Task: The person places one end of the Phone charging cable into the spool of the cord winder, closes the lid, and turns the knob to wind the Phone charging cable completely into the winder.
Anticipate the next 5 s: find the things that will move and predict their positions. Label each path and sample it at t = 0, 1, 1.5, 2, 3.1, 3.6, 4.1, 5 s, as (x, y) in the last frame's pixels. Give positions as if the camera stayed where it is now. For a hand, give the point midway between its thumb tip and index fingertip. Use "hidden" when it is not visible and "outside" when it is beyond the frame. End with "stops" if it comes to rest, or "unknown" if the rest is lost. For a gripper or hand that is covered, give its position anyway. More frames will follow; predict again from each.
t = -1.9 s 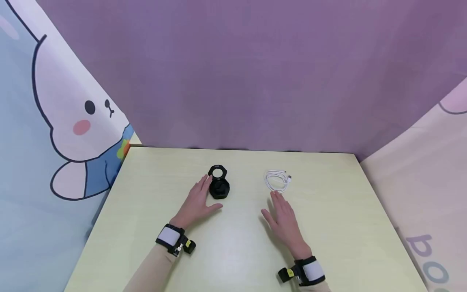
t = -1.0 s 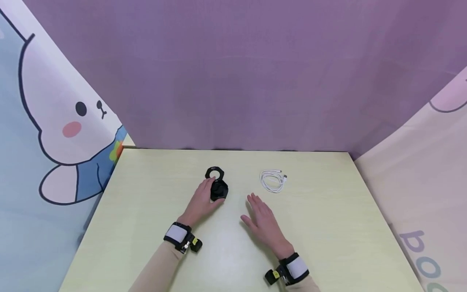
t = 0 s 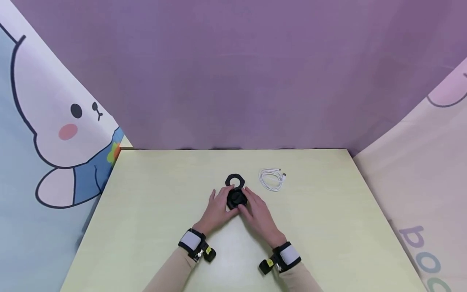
right hand: (239, 197) (235, 198) (234, 198) (234, 198) (234, 197) (235, 196) (237, 191) (266, 175)

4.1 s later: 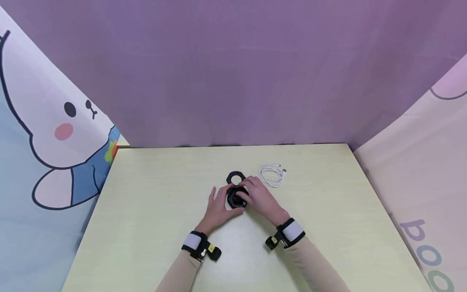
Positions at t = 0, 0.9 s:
right hand: (237, 190) (266, 173)

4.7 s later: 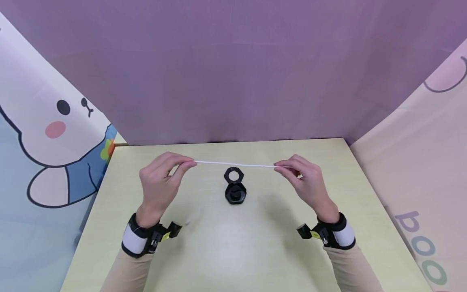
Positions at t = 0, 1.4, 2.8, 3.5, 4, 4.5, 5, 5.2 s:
white phone charging cable: (254, 165) (264, 164) (275, 164) (276, 168) (275, 171) (280, 189) (273, 193) (273, 193)
left hand: (193, 162) (181, 169) (171, 167) (165, 168) (165, 169) (177, 170) (196, 176) (201, 178)
right hand: (276, 169) (313, 164) (348, 164) (349, 168) (345, 174) (332, 177) (321, 182) (319, 182)

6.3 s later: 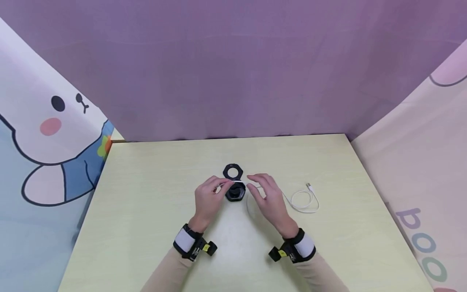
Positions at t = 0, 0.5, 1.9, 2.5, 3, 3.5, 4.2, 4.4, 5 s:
white phone charging cable: (285, 196) (276, 187) stops
right hand: (247, 181) (238, 185) (240, 187) (241, 188) (241, 189) (240, 189) (245, 185) stops

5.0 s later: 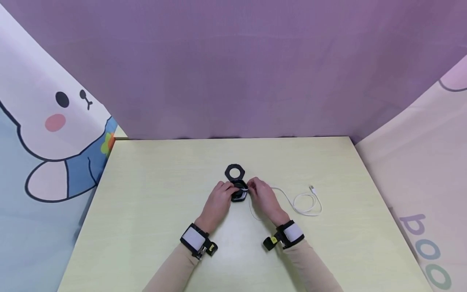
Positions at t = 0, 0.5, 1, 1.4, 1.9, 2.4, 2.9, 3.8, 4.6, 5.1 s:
right hand: (247, 187) (233, 191) (232, 193) (233, 194) (232, 193) (232, 193) (233, 193) (232, 193) (233, 193) (232, 187)

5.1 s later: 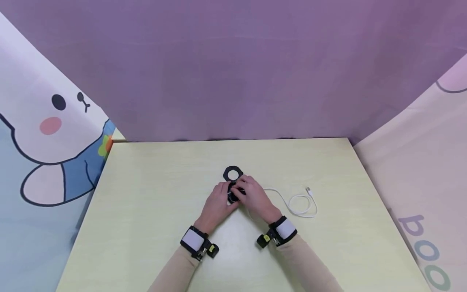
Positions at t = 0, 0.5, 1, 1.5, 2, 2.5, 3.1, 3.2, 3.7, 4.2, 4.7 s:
right hand: (231, 189) (230, 170) (228, 169) (228, 165) (232, 162) (234, 171) (236, 184) (236, 185) (236, 194) (237, 201) (237, 203)

